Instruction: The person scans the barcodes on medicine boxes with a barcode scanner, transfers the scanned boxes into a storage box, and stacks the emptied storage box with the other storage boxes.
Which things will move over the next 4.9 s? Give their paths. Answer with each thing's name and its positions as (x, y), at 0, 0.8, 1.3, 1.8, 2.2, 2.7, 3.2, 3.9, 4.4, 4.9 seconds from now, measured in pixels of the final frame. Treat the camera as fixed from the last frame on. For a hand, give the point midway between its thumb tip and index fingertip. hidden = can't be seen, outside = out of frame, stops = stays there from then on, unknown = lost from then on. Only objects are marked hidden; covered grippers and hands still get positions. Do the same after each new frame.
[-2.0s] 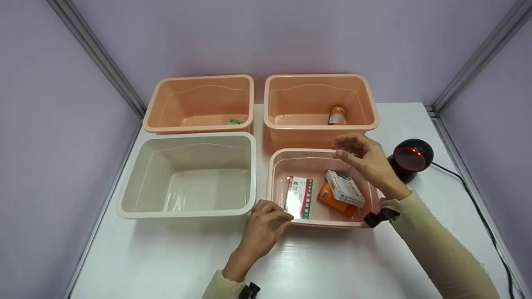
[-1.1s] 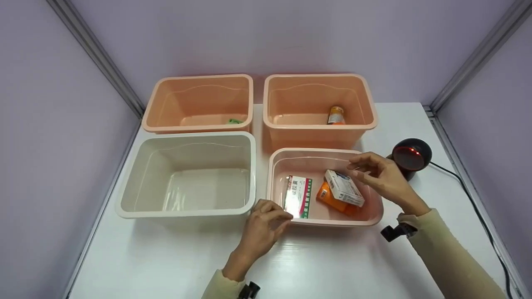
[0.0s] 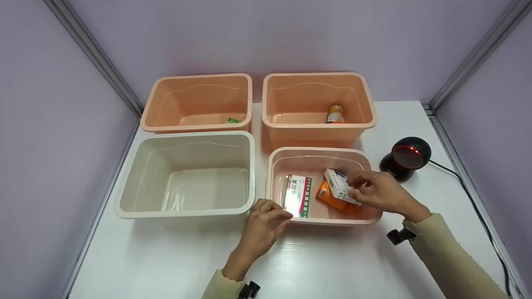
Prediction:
white and blue medicine box: (343, 187) (341, 186) (340, 185) (340, 185) (340, 184) (339, 184) (345, 182) (345, 175) (347, 171) (353, 168)
right hand: (348, 188) (343, 192) (342, 192) (342, 191) (343, 190) (341, 191) (347, 182) (353, 172) (358, 168) (365, 164)

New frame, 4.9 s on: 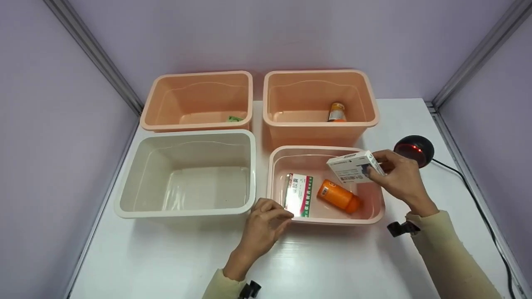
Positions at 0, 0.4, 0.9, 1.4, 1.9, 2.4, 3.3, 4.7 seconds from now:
white and blue medicine box: (355, 167) (361, 167) (370, 165) (384, 163) (404, 163) (421, 167) (410, 180) (403, 181)
right hand: (367, 163) (375, 161) (388, 159) (405, 157) (424, 158) (441, 163) (431, 175) (419, 177)

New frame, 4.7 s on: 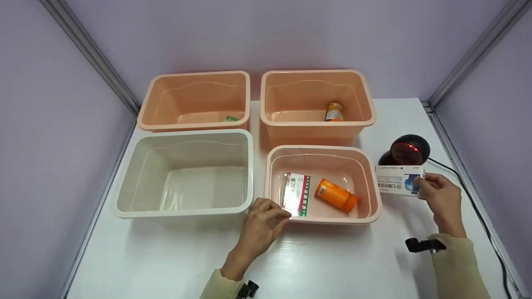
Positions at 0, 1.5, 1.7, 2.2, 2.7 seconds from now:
white and blue medicine box: (400, 180) (413, 158) (407, 155) (381, 148) (349, 138)
right hand: (416, 176) (437, 154) (428, 151) (401, 143) (370, 132)

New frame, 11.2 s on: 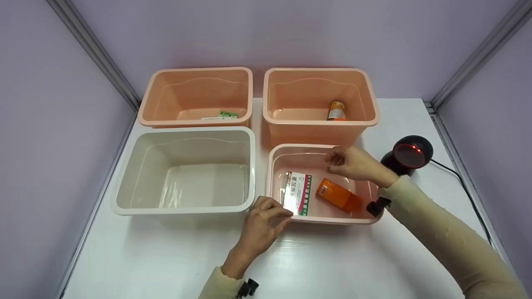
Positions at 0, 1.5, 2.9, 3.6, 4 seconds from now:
right hand: (327, 166) (332, 181) (333, 190) (334, 191) (332, 187)

